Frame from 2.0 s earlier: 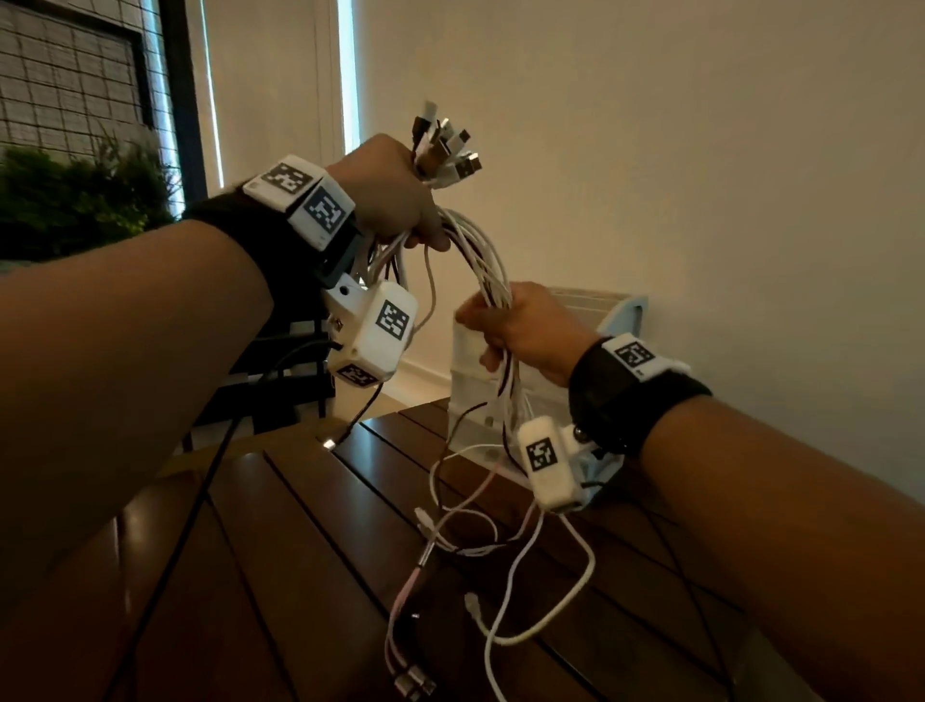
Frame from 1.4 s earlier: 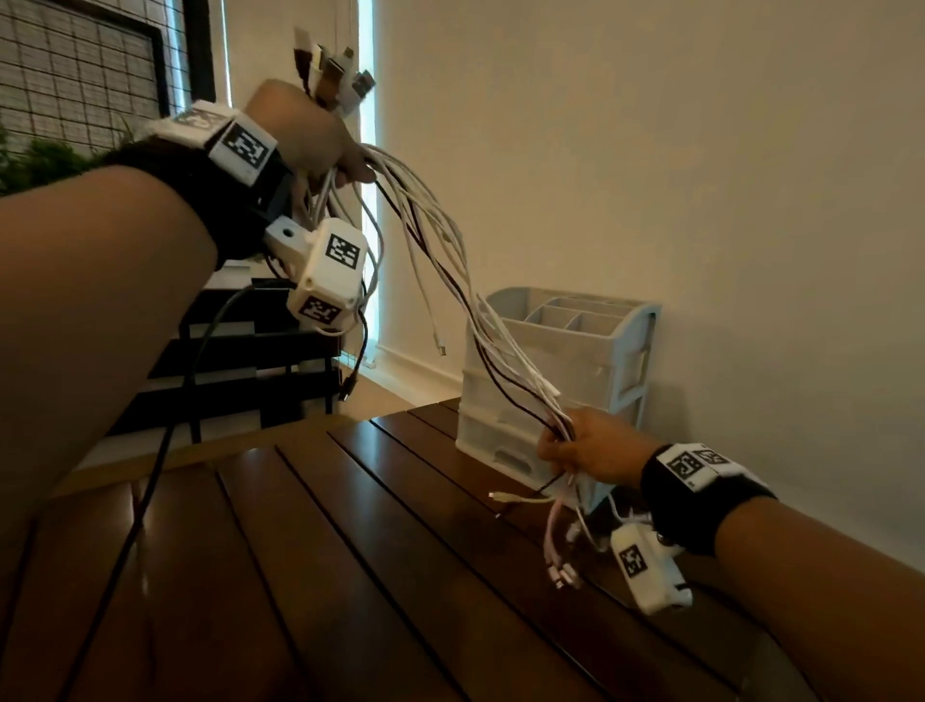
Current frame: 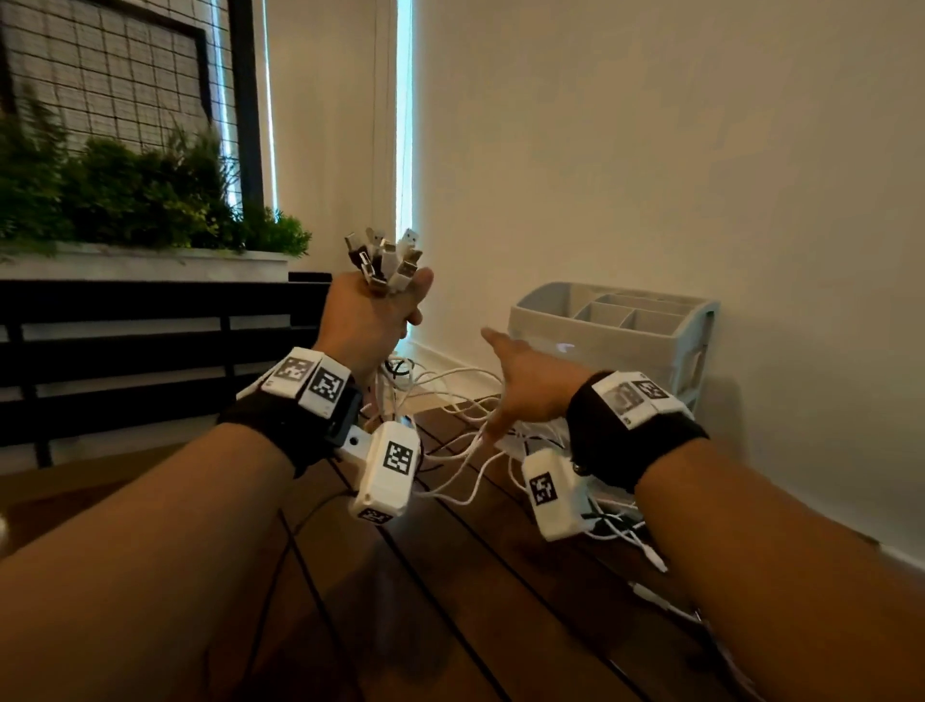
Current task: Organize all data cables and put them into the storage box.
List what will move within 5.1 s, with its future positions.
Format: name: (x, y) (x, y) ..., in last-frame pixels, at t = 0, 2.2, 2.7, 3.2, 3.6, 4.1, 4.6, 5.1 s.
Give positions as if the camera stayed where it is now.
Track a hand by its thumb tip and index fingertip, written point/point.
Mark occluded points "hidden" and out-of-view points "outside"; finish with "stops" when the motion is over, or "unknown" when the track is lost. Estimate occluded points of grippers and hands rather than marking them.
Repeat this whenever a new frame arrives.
bundle of white, black and pink data cables: (434, 394) (446, 469) (442, 459) (438, 471) (452, 445) (451, 450) (454, 452) (451, 465)
left hand: (426, 269)/(417, 295) (451, 407)/(453, 406) (456, 421)/(460, 423) (427, 450)/(417, 422) (467, 419)/(469, 418) (468, 425)/(468, 426) (473, 423)/(472, 425) (478, 437)/(480, 432)
right hand: (484, 437)/(485, 329) (411, 372)/(390, 356) (420, 365)/(401, 345) (397, 405)/(392, 364) (459, 403)/(432, 362) (454, 393)/(449, 385) (441, 396)/(440, 392) (447, 392)/(433, 388)

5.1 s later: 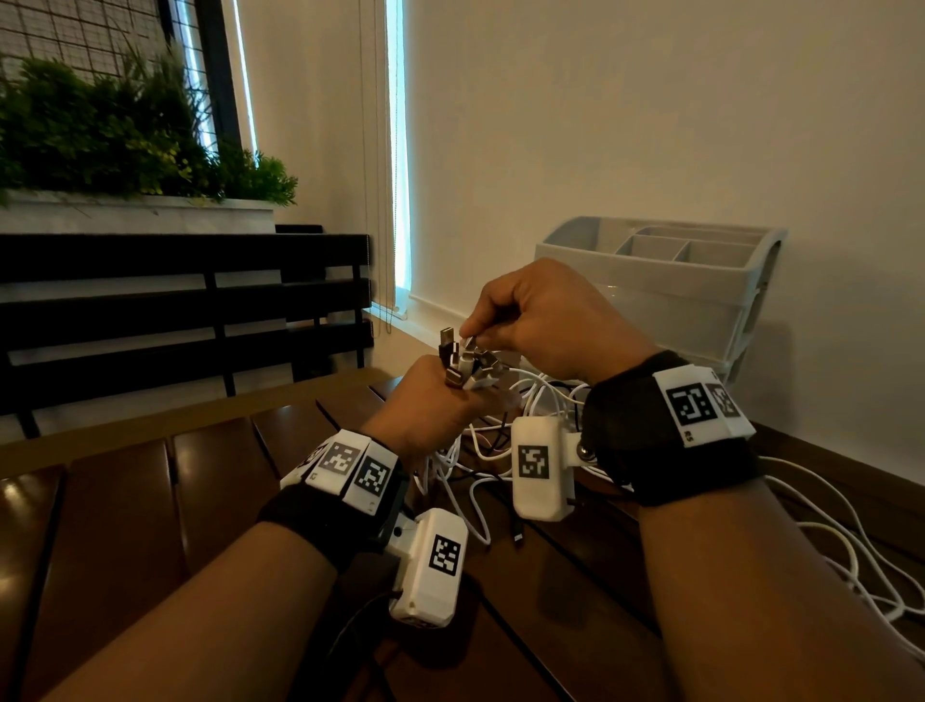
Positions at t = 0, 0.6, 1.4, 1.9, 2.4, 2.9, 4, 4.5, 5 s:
bundle of white, black and pink data cables: (484, 427) (485, 425) (469, 430) (474, 432) (462, 394) (446, 391) (437, 403) (454, 377) (464, 411)
right hand: (476, 340)/(460, 335) (468, 322)/(443, 317) (423, 343)/(402, 305) (423, 346)/(402, 304) (423, 425)/(423, 360) (425, 411)/(428, 391) (420, 422)/(409, 366) (446, 439)/(452, 418) (465, 413)/(481, 386)

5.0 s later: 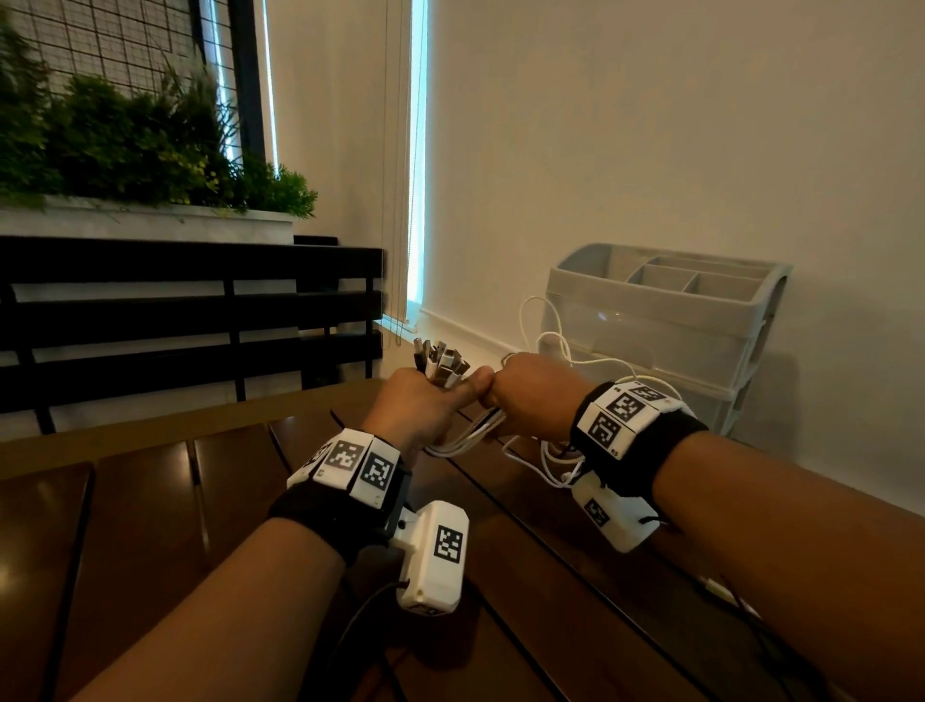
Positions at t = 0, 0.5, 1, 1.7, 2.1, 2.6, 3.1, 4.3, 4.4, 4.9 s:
bundle of white, black and pink data cables: (477, 427) (487, 397) (497, 410) (495, 411) (518, 425) (521, 400) (528, 419) (513, 404) (512, 405) (511, 419)
left hand: (490, 368)/(467, 398) (535, 414)/(496, 407) (505, 440)/(500, 433) (521, 427)/(518, 429) (511, 416)/(501, 418) (506, 409)/(497, 417) (498, 414)/(490, 418) (480, 387)/(464, 408) (476, 387)/(464, 407) (478, 413)/(475, 413)
right hand: (477, 429)/(493, 403) (494, 385)/(496, 388) (500, 380)/(510, 385) (500, 370)/(514, 375) (490, 383)/(492, 370) (525, 379)/(517, 360) (492, 390)/(460, 336) (572, 317)/(572, 310) (553, 368)/(551, 337) (477, 393)/(467, 379)

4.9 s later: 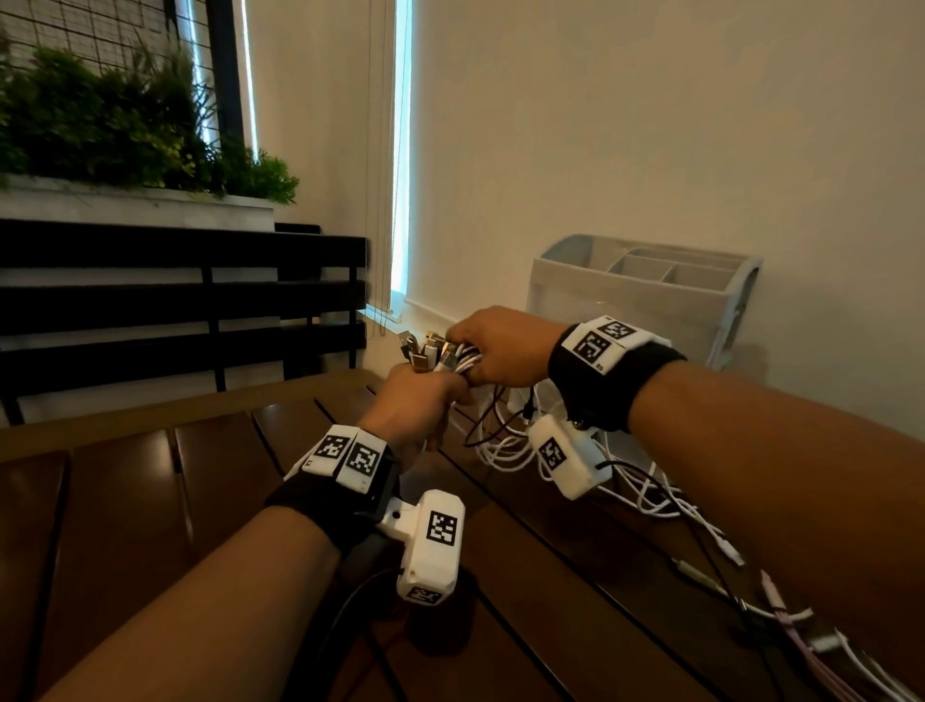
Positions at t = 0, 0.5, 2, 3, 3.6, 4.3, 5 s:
bundle of white, black and pink data cables: (494, 405) (506, 408) (477, 362) (484, 415) (481, 408) (470, 410) (465, 413)
left hand: (462, 399)/(459, 399) (481, 367)/(478, 392) (456, 368)/(456, 377) (447, 344)/(459, 377) (448, 338)/(465, 366) (457, 338)/(469, 363) (465, 357)/(478, 361)
right hand: (461, 380)/(451, 366) (474, 385)/(475, 382) (449, 327)/(471, 339) (449, 333)/(453, 356) (446, 351)/(437, 346) (454, 351)/(446, 353) (457, 359)/(439, 352)

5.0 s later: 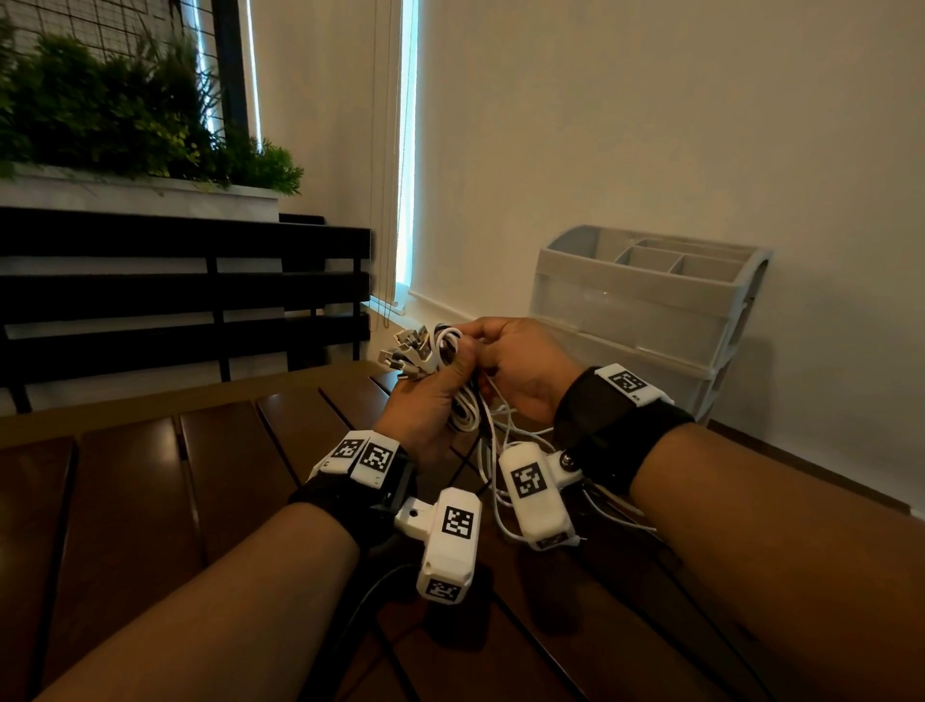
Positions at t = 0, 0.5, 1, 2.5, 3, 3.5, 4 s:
bundle of white, black and pink data cables: (470, 402) (459, 407) (466, 434) (463, 446) (462, 445) (454, 433) (459, 427)
left hand: (470, 346)/(483, 351) (461, 334)/(466, 358) (458, 323)/(454, 345) (458, 324)/(445, 358) (461, 333)/(447, 355) (427, 321)/(430, 357) (466, 331)/(477, 356)
right hand: (462, 348)/(444, 341) (451, 437)/(441, 355) (463, 404)/(439, 358) (430, 433)/(436, 400) (442, 434)/(442, 407) (449, 421)/(462, 410) (461, 402)/(465, 377)

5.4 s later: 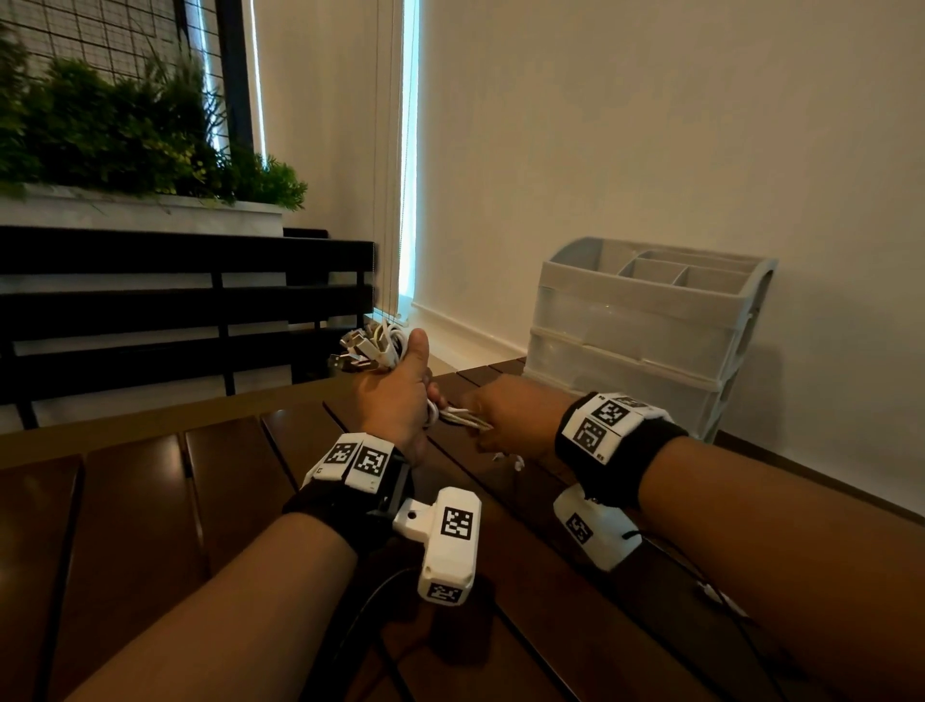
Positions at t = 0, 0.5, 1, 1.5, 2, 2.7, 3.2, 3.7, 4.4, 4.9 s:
bundle of white, black and pink data cables: (451, 415) (463, 436) (479, 438) (430, 413) (460, 434) (494, 442) (498, 454) (504, 458) (509, 455) (454, 415)
left hand: (425, 333)/(425, 359) (373, 316)/(359, 335) (385, 323)/(376, 340) (404, 312)/(396, 339) (379, 323)/(376, 343) (392, 318)/(379, 335) (390, 321)/(381, 337) (402, 323)/(393, 339) (412, 320)/(416, 343) (440, 317)/(434, 355)
right hand: (476, 439)/(476, 430) (549, 460)/(543, 440) (518, 340)/(527, 324) (412, 444)/(409, 403) (523, 464)/(485, 458) (539, 313)/(533, 314) (613, 502)/(613, 472) (658, 493)/(676, 497) (600, 354)/(573, 333) (428, 434)/(430, 419)

